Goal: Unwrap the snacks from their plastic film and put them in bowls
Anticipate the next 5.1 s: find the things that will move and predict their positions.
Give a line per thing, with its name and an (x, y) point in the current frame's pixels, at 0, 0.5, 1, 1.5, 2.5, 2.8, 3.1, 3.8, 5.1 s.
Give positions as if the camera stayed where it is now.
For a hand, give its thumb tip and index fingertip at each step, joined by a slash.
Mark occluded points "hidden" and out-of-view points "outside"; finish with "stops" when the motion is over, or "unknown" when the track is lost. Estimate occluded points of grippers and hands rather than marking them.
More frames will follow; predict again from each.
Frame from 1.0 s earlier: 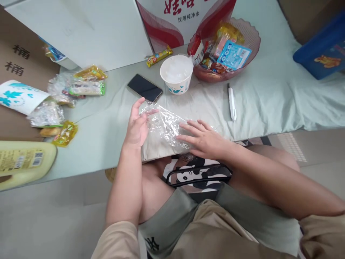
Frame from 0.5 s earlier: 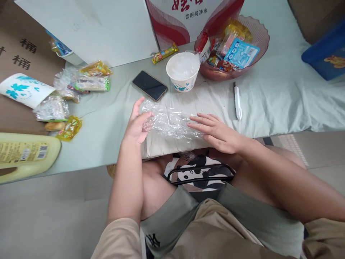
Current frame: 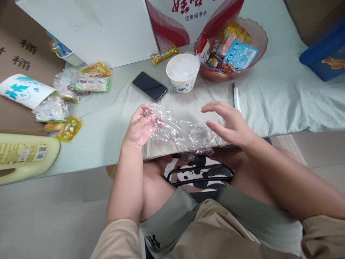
clear plastic film sheet: (181, 132) (178, 130) (175, 123) (169, 117) (183, 131) (188, 139) (188, 136) (188, 98) (184, 110)
left hand: (155, 118)/(149, 112) (147, 110)/(140, 111) (143, 111)/(136, 111) (141, 110)/(135, 111) (155, 114)/(150, 112) (171, 118)/(162, 115) (176, 121)/(167, 117) (161, 104)/(180, 110) (195, 121)/(177, 105)
right hand: (203, 125)/(195, 115) (201, 125)/(200, 127) (214, 117)/(207, 115) (199, 119)/(194, 122) (211, 114)/(207, 118) (211, 112)/(203, 107) (192, 131)/(190, 132) (195, 120)/(205, 121) (196, 119)/(193, 110)

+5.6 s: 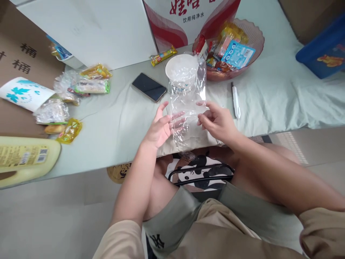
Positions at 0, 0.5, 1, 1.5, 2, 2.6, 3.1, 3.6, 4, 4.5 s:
clear plastic film sheet: (187, 106) (187, 107) (188, 108) (184, 115) (190, 123) (191, 120) (188, 117) (191, 124) (196, 109) (192, 113)
left hand: (178, 117)/(169, 101) (173, 108)/(180, 114) (177, 110)/(181, 109) (174, 112)/(174, 105) (180, 120)/(179, 123) (185, 120)/(182, 117) (182, 118)/(179, 112) (179, 125)/(173, 122) (172, 115)/(162, 110) (190, 117)/(188, 114)
right hand: (197, 117)/(194, 107) (195, 116)/(195, 104) (195, 120)/(191, 108) (196, 116)/(191, 113) (198, 111)/(204, 93) (199, 113)/(201, 93) (194, 114)/(199, 114) (202, 105)/(202, 120) (199, 112)/(205, 106) (192, 116)/(197, 108)

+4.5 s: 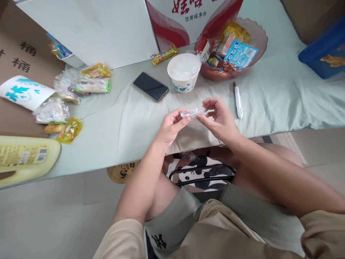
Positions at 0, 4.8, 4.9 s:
left hand: (192, 117)/(190, 113) (140, 102)/(143, 112) (124, 106)/(128, 118)
right hand: (194, 116)/(199, 107) (118, 79)/(122, 82) (108, 94)/(110, 91)

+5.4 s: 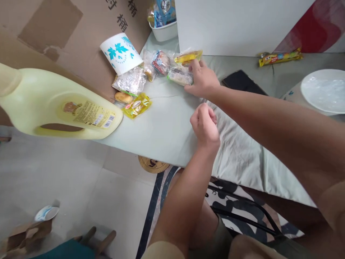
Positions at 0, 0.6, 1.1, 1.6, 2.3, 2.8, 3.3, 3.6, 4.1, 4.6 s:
green-edged cereal bar packets: (181, 76) outside outside (330, 145) (344, 140) (297, 124) (312, 148) (311, 151) (322, 146) (315, 146)
clear plastic film wrapper: (178, 74) outside outside outside outside (316, 126) (337, 148) (343, 155) outside outside
white utility knife: hidden outside outside outside (329, 149) (337, 146) outside outside stops
left hand: (201, 101)/(208, 120) (333, 133)/(311, 112) (327, 139)/(322, 138) (314, 139)/(292, 115) (339, 141)/(302, 107) (299, 121)/(266, 97) (297, 116)/(272, 120) (296, 131)/(284, 116) (263, 123)/(265, 113) (266, 131)/(267, 129)
right hand: (186, 87)/(188, 72) (306, 162)/(330, 150) (337, 152)/(321, 134) outside/(341, 144) outside/(329, 153) outside/(338, 150) outside/(343, 143) (312, 163)/(303, 139) outside outside/(343, 160)

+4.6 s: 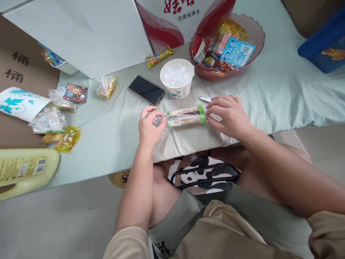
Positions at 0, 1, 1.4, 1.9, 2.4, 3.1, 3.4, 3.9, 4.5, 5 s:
green-edged cereal bar packets: (186, 117) (188, 123) (190, 125) (204, 118) (251, 23) (224, 51) stops
clear plastic film wrapper: (183, 117) (189, 132) (188, 135) (180, 130) (187, 125) (182, 125) (177, 128) (186, 127) (190, 133) (192, 145)
left hand: (163, 119)/(163, 117) (171, 128)/(170, 123) (168, 110)/(165, 116) (159, 106)/(157, 111) (155, 106)/(154, 112) (165, 112)/(156, 108) (137, 112)/(135, 110) (170, 136)/(170, 122) (160, 136)/(158, 131) (165, 117)/(164, 113)
right hand: (207, 116)/(206, 118) (216, 122)/(212, 105) (201, 133)/(189, 124) (200, 127)/(195, 110) (241, 49)/(245, 35) (202, 129)/(188, 119) (202, 134)/(189, 116) (203, 122)/(201, 122) (213, 114)/(222, 116) (207, 118)/(202, 109)

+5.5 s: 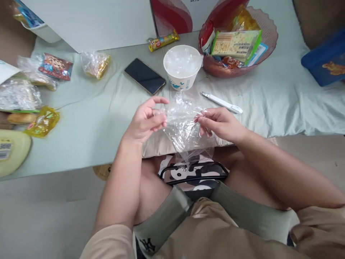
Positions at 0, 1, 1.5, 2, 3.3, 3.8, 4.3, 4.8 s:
clear plastic film wrapper: (183, 126) (190, 107) (186, 114) (189, 114) (188, 118) (189, 123) (188, 115) (192, 113)
left hand: (171, 112)/(166, 102) (186, 117)/(184, 116) (176, 112)/(177, 106) (165, 107)/(171, 117) (182, 117)/(180, 114) (166, 110)/(167, 113) (172, 112)/(162, 98) (197, 128)/(195, 116)
right hand: (192, 123)/(196, 127) (202, 103)/(198, 106) (203, 108)/(199, 104) (209, 110)/(207, 118) (198, 112)/(193, 111) (208, 108)/(203, 109) (198, 117)/(203, 113) (194, 127)/(190, 125)

